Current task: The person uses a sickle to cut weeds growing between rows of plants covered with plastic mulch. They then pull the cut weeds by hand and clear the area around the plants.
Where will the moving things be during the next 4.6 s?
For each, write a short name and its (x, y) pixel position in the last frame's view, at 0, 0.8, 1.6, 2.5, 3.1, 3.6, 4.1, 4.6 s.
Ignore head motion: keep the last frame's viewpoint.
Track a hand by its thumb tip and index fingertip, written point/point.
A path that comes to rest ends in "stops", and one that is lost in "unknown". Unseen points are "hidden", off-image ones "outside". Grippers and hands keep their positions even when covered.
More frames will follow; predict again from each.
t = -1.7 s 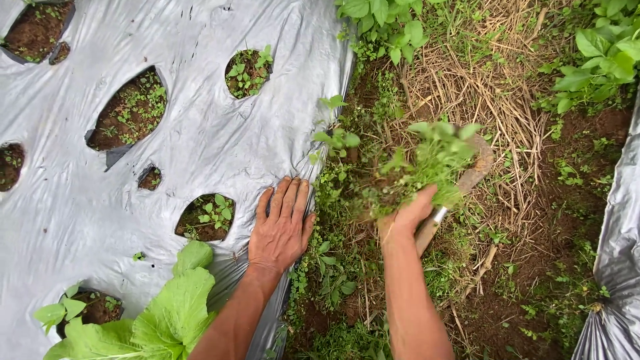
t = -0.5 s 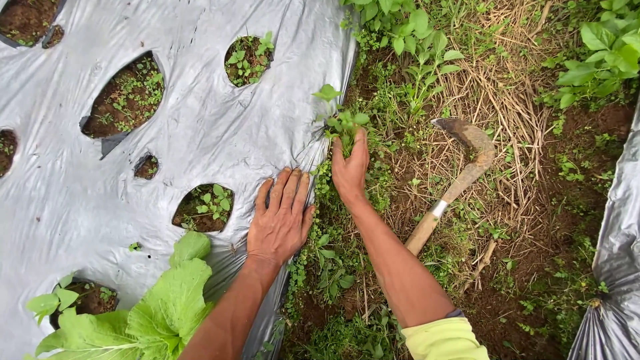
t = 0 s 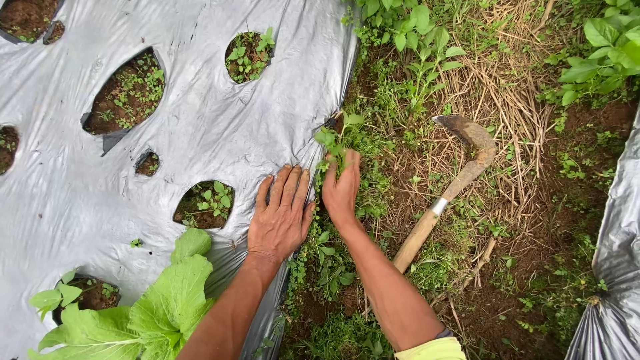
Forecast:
small broad-leaved weed: (336, 142) (383, 110) hidden hidden hidden hidden hidden hidden
handful of fine green weeds: (370, 192) (370, 192) (352, 189) (354, 184) (403, 157) (364, 189) stops
right hand: (331, 157)/(344, 148) (359, 137)/(368, 127) (342, 200)/(341, 204) (333, 214)/(339, 186) (425, 162)/(415, 145) (298, 281)/(301, 269) (322, 257)/(321, 257) (325, 268)/(322, 266)

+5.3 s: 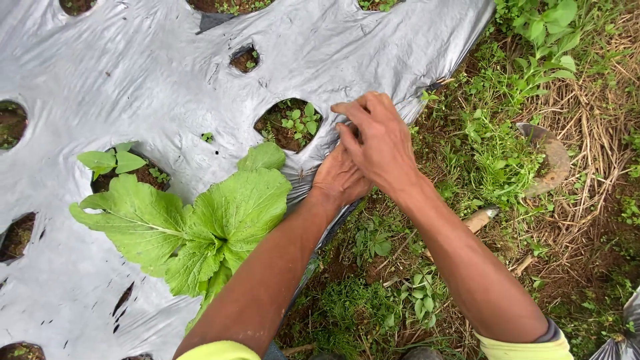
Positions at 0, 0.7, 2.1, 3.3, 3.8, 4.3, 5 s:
left hand: (377, 167)/(383, 144) (355, 164)/(359, 147) (389, 161)/(395, 127) (390, 162)/(397, 129) (391, 162)/(397, 129) (392, 162)/(397, 129) (388, 165)/(398, 133)
right hand: (343, 129)/(338, 113) (315, 134)/(323, 122) outside outside outside outside (487, 146)/(498, 134)

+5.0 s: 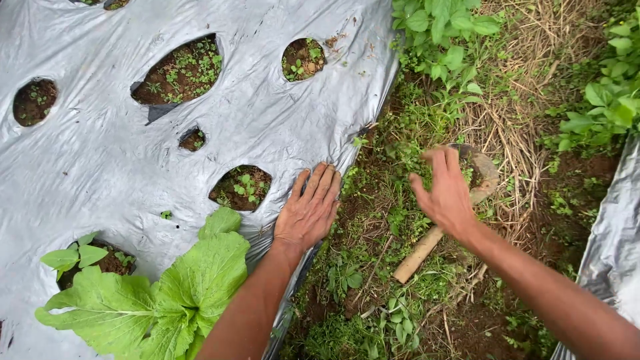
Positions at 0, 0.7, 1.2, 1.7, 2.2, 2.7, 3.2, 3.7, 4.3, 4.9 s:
sickle with wooden handle: (468, 203) (498, 213) (577, 218) (611, 215) (626, 131) (517, 162) (502, 210) outside outside outside
bunch of tall leafy weeds: (595, 115) (595, 115) (595, 115) (595, 115) (595, 115) (617, 98) (551, 112) (549, 121) (547, 110) (573, 129)
left hand: (338, 204)/(340, 175) (359, 197)/(352, 168) (380, 206)/(370, 181) (442, 179)/(434, 154) (507, 119)/(509, 113) outside outside (630, 49)/(613, 52) (613, 59)/(604, 66) (594, 77)/(582, 80)
right hand: (416, 173)/(423, 160) (448, 232)/(449, 231) (536, 245)/(529, 243) (564, 245)/(556, 234) (573, 160)/(547, 169) (476, 185)/(474, 200) (463, 224)/(468, 230) (620, 121)/(617, 126) (617, 78)/(622, 88) (613, 129)/(612, 134)

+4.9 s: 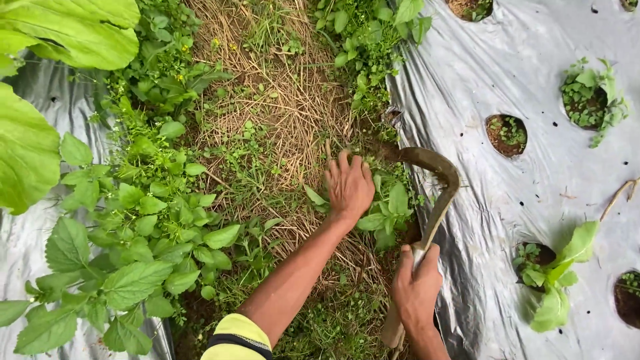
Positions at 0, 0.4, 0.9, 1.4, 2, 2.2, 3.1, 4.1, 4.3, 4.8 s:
sickle with wooden handle: (435, 220) (404, 213) (431, 228) (402, 249) (472, 318) (428, 261) (324, 263) (285, 223) (306, 244) (319, 258)
bunch of tall leafy weeds: (378, 208) (374, 216) (383, 210) (381, 213) (355, 298) (355, 298) hidden hidden hidden hidden
bunch of serrated-leaf weeds: (135, 250) (135, 250) (135, 250) (135, 250) (135, 250) (135, 250) (131, 263) (178, 157) (192, 156) (215, 244)
left hand: (364, 169)/(358, 166) (363, 194)/(368, 178) (364, 202)/(361, 175) (347, 241)/(345, 215) (375, 231)/(388, 206) (377, 226)/(374, 214) (191, 300)/(82, 320) (157, 196)/(166, 144) (187, 194)/(181, 159) (209, 252)/(199, 270)
right hand: (404, 250)/(406, 254) (389, 241)/(390, 243) (402, 251)/(403, 258) (389, 276)/(389, 278) (425, 322)/(427, 325) (399, 284)/(402, 288) (312, 293)/(308, 296) (272, 252)/(269, 254) (290, 270)/(291, 275) (302, 284)/(302, 290)

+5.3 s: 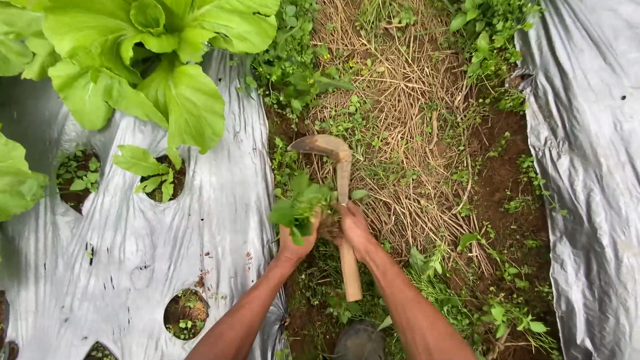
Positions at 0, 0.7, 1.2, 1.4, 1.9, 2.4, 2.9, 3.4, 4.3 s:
sickle with wooden handle: (343, 188) (348, 239) (333, 242) (350, 225) (422, 227) (417, 241) (422, 235) (420, 236) (430, 238)
bunch of serrated-leaf weeds: (303, 208) (337, 210) (340, 206) (406, 255) (464, 319) stops
bunch of pale long-stemmed weeds: hidden hidden hidden hidden (322, 214) (339, 204) (333, 223) (343, 196) (387, 189)
left hand: (299, 207)/(305, 211) (343, 218)/(339, 216) (342, 218)/(331, 231) (385, 252)/(385, 246) (287, 225)/(309, 188) (323, 222)/(320, 220) (310, 247)/(297, 227) (343, 220)/(331, 208) (332, 196)/(330, 190)
right hand: (339, 208)/(335, 213) (339, 262)/(343, 273) (330, 260)/(336, 271) (343, 265)/(345, 274) (403, 250)/(398, 251) (399, 255)/(398, 264) (403, 253)/(402, 258) (401, 254)/(400, 261) (407, 251)/(406, 261)

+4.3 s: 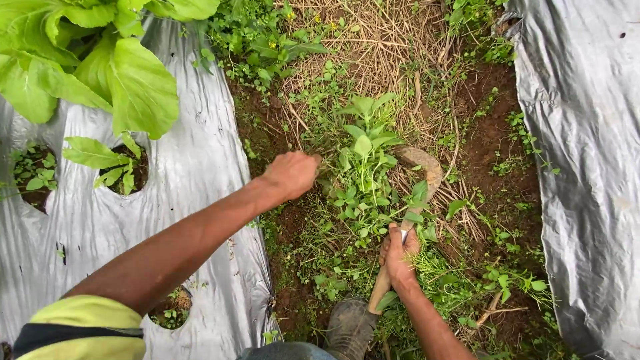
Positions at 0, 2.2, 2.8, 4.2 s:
sickle with wooden handle: (415, 208) (392, 138) (389, 134) (391, 128)
bunch of pale long-stemmed weeds: (368, 160) (351, 129) (339, 144) (339, 144)
bunch of dark green weeds: (260, 45) (260, 45) outside (265, 62)
left hand: (309, 172)/(308, 167) (328, 116)/(328, 115) (231, 34)/outside (263, 45)/(244, 23)
right hand: (392, 223)/(392, 233) (373, 166)/(370, 167) (370, 157)/(365, 159) (366, 151)/(362, 160)

